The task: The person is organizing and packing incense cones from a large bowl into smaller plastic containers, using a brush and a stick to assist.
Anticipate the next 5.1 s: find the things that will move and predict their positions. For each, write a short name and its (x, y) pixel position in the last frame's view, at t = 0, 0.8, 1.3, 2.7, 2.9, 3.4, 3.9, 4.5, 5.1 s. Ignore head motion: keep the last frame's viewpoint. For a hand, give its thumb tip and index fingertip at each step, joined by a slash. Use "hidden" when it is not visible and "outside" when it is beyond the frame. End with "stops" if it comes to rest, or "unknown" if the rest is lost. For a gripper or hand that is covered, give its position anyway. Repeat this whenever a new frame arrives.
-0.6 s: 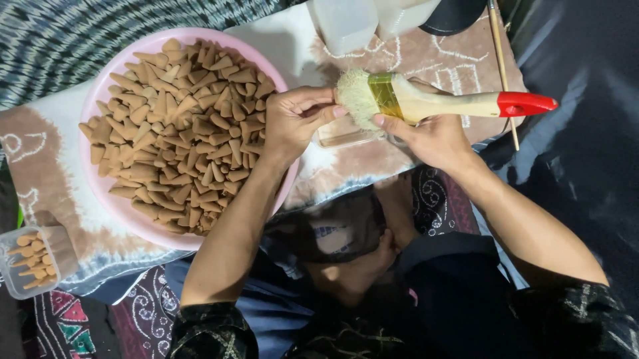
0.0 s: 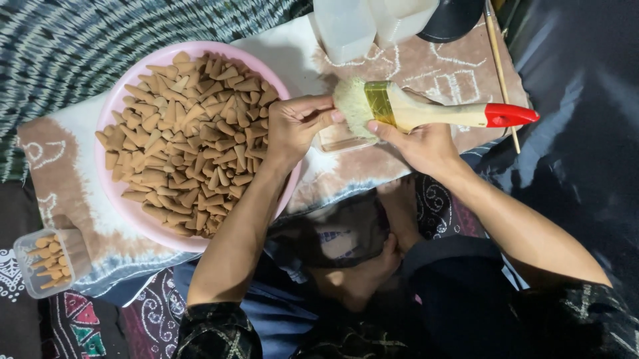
wide paintbrush with red-tipped wooden handle: (424, 113) (426, 99) (421, 116) (430, 104) (422, 104) (429, 110) (419, 120) (430, 99) (432, 115)
left hand: (340, 109)/(336, 93) (349, 118)/(348, 103) (341, 110)/(338, 92) (347, 110)/(343, 94) (347, 114)/(341, 99) (343, 110)/(338, 94) (341, 108)/(338, 92) (348, 112)/(345, 95) (341, 108)/(339, 91)
right hand: (364, 122)/(373, 114) (359, 103)/(373, 88) (363, 125)/(376, 113) (362, 102)/(377, 92) (351, 103)/(367, 91) (363, 115)/(379, 105) (354, 125)/(369, 119) (363, 108)/(378, 106) (366, 119)/(381, 114)

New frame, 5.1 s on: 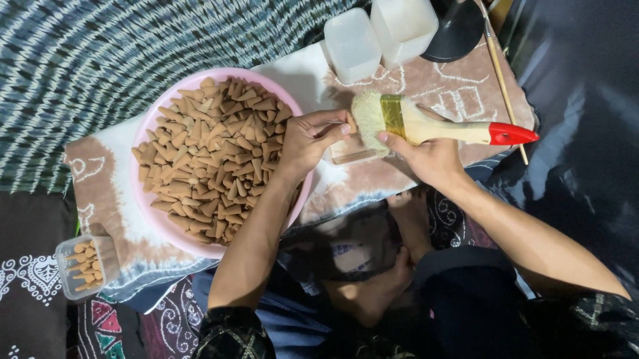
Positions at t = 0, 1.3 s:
wide paintbrush with red-tipped wooden handle: (433, 129) (412, 127)
right hand: (371, 133)/(386, 129) (364, 132)/(368, 114)

